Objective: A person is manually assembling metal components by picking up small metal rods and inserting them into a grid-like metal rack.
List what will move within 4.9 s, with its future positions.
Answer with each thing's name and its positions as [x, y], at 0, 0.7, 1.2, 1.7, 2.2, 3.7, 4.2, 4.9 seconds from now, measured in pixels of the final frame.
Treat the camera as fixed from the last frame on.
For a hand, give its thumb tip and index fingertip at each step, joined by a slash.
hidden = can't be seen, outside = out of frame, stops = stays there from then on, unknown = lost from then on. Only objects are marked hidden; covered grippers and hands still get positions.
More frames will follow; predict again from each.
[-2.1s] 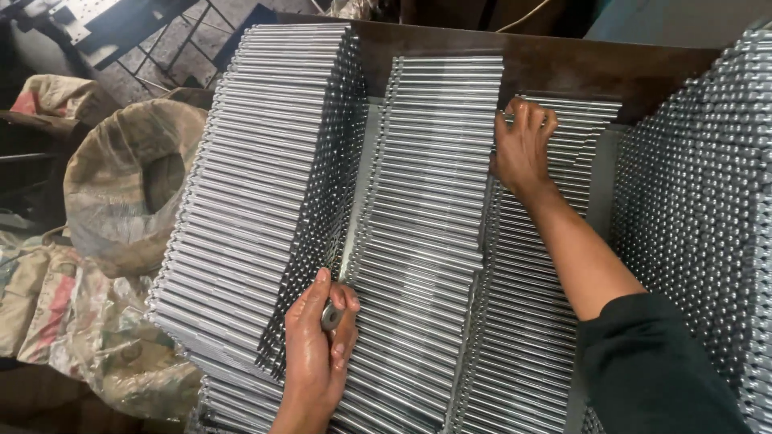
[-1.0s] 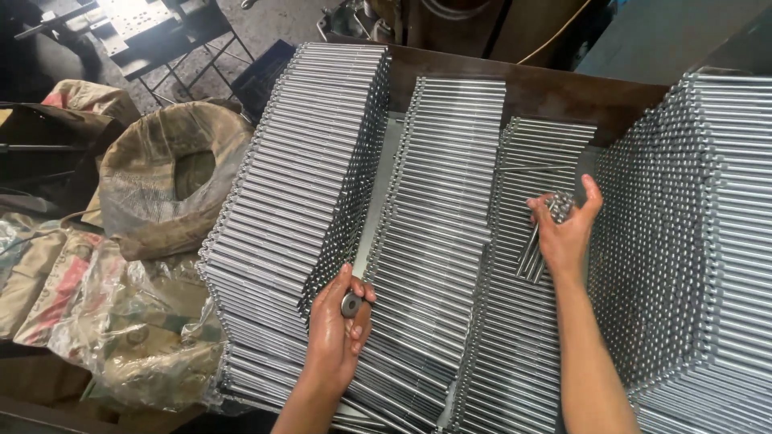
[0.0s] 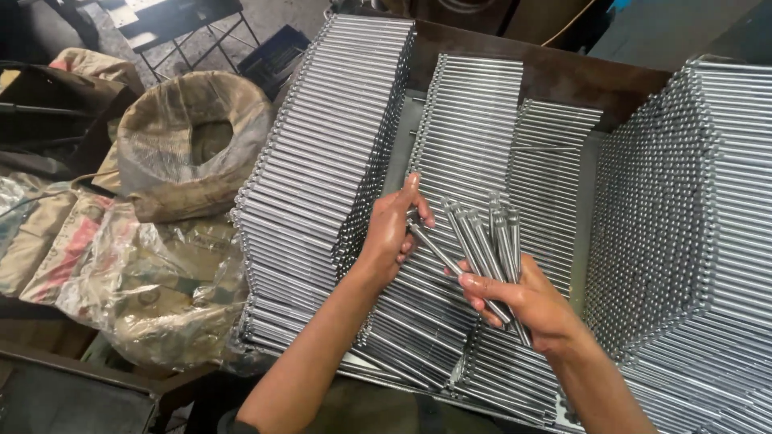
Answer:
small metal ring gauge: [411, 219] hidden hidden hidden hidden hidden [382, 218] hidden
bunch of steel rods: [487, 256] [463, 237] [462, 244] [455, 243] [467, 240] [457, 241] [444, 264] [463, 256]
left hand: [412, 172]/[426, 213] [397, 177]/[413, 209] [393, 185]/[411, 222] [401, 175]/[420, 216] [375, 164]/[404, 204] [383, 173]/[404, 212] [396, 189]/[416, 224] [406, 193]/[420, 235]
right hand: [463, 279]/[465, 280] [469, 265]/[463, 243] [445, 266]/[455, 264] [452, 267]/[458, 255] [455, 262]/[463, 259] [474, 267]/[462, 248] [480, 280]/[457, 254] [453, 280]/[448, 269]

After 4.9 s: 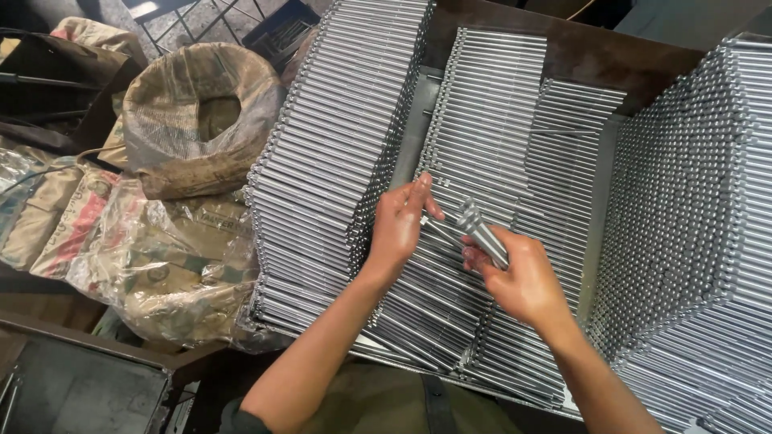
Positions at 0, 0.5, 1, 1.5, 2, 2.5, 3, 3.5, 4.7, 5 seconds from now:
small metal ring gauge: hidden hidden hidden [395, 221] [409, 237] [406, 225] [403, 212] hidden [392, 223] [401, 226]
bunch of steel rods: [484, 236] [475, 244] [519, 187] [454, 258] [466, 258] [459, 221] [450, 250] [454, 217] [435, 244] [432, 245]
left hand: [428, 170]/[441, 214] [421, 165]/[435, 209] [378, 166]/[409, 208] [372, 179]/[407, 206] [411, 190]/[422, 232] [389, 169]/[419, 190] [421, 184]/[432, 221] [399, 175]/[424, 203] [406, 192]/[427, 229] [422, 195]/[434, 234]
right hand: [472, 261]/[467, 249] [491, 261]/[481, 250] [484, 191]/[482, 185] [448, 268]/[439, 260] [445, 281]/[446, 287] [494, 242]/[472, 210] [465, 278]/[449, 261] [485, 233]/[471, 216] [449, 262]/[440, 252] [440, 265]/[434, 254]

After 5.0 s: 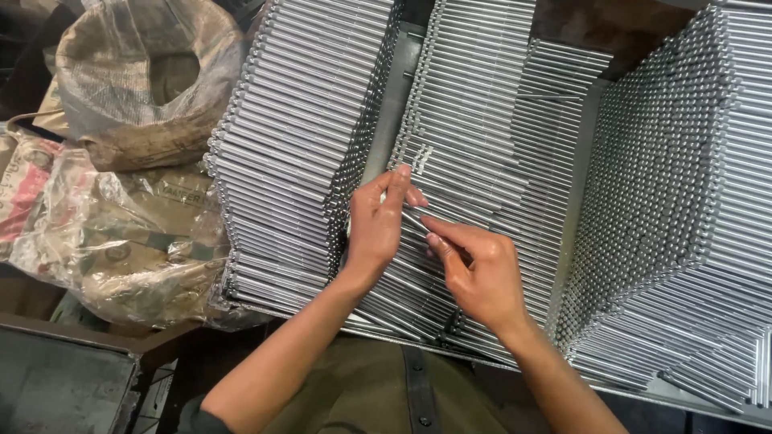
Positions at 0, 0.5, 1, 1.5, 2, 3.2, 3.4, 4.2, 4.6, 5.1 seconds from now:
small metal ring gauge: [384, 198] [388, 153] [418, 77] [435, 2] outside outside outside [445, 76] [449, 85] [440, 98]
bunch of steel rods: [416, 217] [459, 181] [483, 86] outside hidden hidden hidden hidden hidden hidden
left hand: [406, 163]/[419, 205] [406, 148]/[410, 114] [440, 80]/[426, 42] [459, 6]/outside outside outside outside [463, 65]/[459, 55] [467, 72]/[464, 61] [461, 87]/[458, 74]
right hand: [425, 239]/[418, 227] [452, 211]/[449, 175] [463, 131]/[468, 83] [486, 50]/outside outside [535, 17]/[558, 2] [526, 92]/[602, 65] [531, 95]/[611, 52] [532, 82]/[577, 55] [535, 107]/[590, 78]

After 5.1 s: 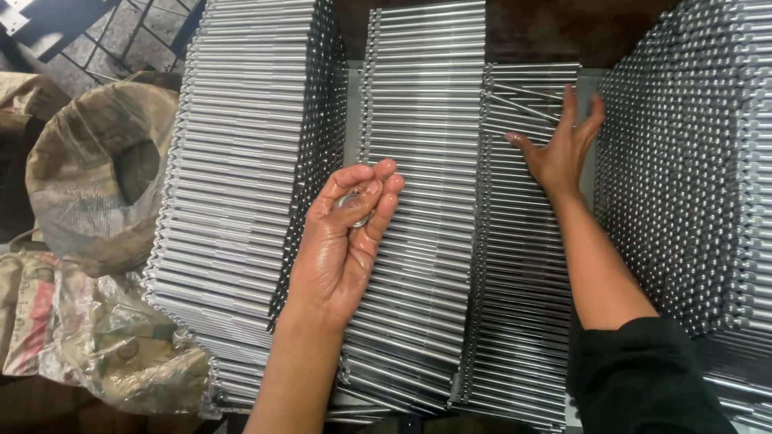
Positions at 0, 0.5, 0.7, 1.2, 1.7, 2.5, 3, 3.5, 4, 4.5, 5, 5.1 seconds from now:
small metal ring gauge: [353, 210] [360, 215] [376, 201] [352, 212] [353, 215] [346, 285] [340, 294] hidden hidden hidden hidden hidden
bunch of steel rods: [531, 106] [531, 106] [533, 117] [525, 112] [564, 125] [542, 267] [544, 293] [513, 282] [417, 290] [414, 285] [436, 258] [439, 259]
left hand: [375, 191]/[370, 175] [377, 192]/[375, 179] [410, 184]/[401, 165] [378, 194]/[365, 180] [347, 189]/[356, 187] [338, 241]/[360, 270] [313, 241]/[352, 284] [347, 223]/[387, 241] [359, 213]/[358, 261] [317, 214]/[359, 215] [311, 184]/[357, 220] [310, 191]/[359, 224]
right hand: [508, 133]/[568, 86] [487, 136]/[536, 92] [491, 149]/[487, 93] [486, 147]/[485, 116] [542, 111]/[606, 78] [518, 264]/[525, 252] [514, 289]/[518, 271] [495, 309]/[490, 298] [417, 317]/[423, 316] [482, 306]/[427, 247] [485, 260]/[455, 235] [484, 264]/[458, 242]

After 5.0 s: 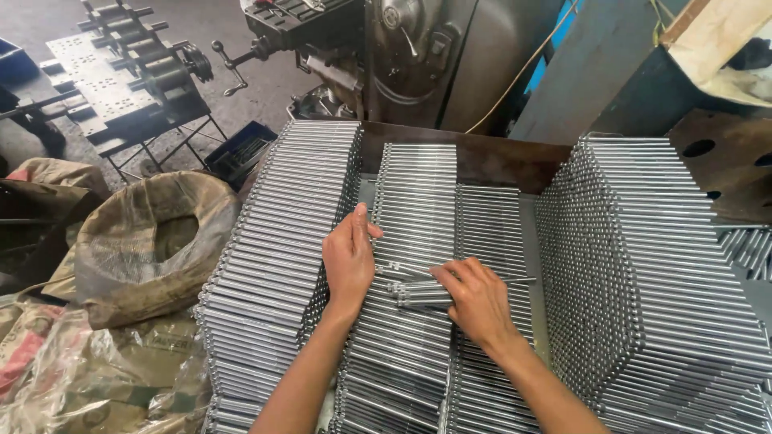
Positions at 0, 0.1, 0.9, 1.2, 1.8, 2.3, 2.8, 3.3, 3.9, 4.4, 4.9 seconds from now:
small metal ring gauge: hidden hidden hidden hidden hidden [357, 290] [356, 290] [356, 291] [348, 285] [341, 278] [330, 271]
bunch of steel rods: [425, 293] [427, 293] [408, 307] [410, 315] [412, 309] [413, 306] [402, 305] [395, 290] [414, 310] [452, 321] [500, 329]
left hand: [360, 208]/[380, 240] [360, 211]/[382, 241] [341, 249]/[369, 275] [366, 259]/[379, 295] [374, 261]/[385, 291] [363, 264]/[383, 289] [343, 257]/[364, 289] [337, 269]/[367, 275] [363, 260]/[373, 292] [329, 240]/[356, 271] [323, 233]/[337, 266]
right hand: [460, 300]/[439, 278] [460, 302]/[441, 282] [462, 323]/[418, 297] [412, 337]/[415, 327] [447, 343]/[424, 299] [412, 324]/[416, 310] [433, 335]/[412, 303] [385, 312]/[381, 296] [402, 337]/[413, 349] [443, 356]/[436, 357] [493, 364]/[501, 371]

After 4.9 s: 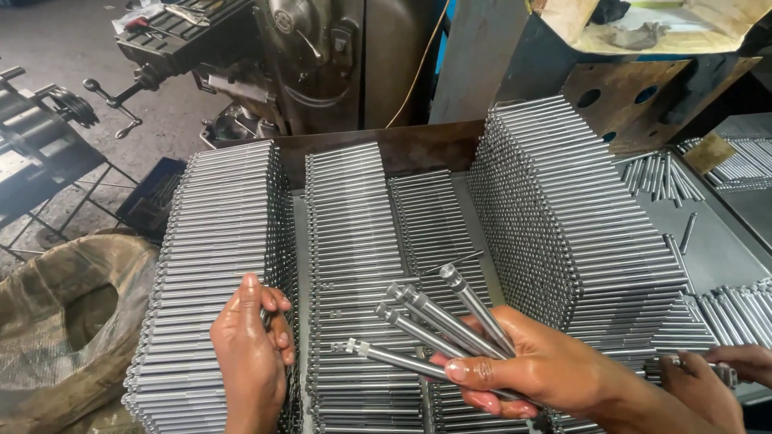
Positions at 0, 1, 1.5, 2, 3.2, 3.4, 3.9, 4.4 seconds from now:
small metal ring gauge: [265, 317] [345, 367] [329, 340] [310, 365] hidden hidden hidden hidden
bunch of steel rods: [446, 330] [452, 256] [396, 358] [376, 358] [355, 373] [357, 347] [375, 375] [370, 331]
left hand: [248, 279]/[272, 309] [344, 323]/[354, 359] [318, 295]/[341, 337] [293, 322]/[323, 361] [307, 312]/[335, 344] [315, 315]/[334, 350] [266, 321]/[310, 360] [265, 328]/[306, 341]
right hand: [446, 369]/[456, 373] [458, 304]/[431, 320] [391, 390]/[390, 396] [372, 389]/[377, 392] [403, 393]/[366, 372] [371, 383]/[374, 378] [401, 397]/[378, 386] [410, 339]/[381, 316]

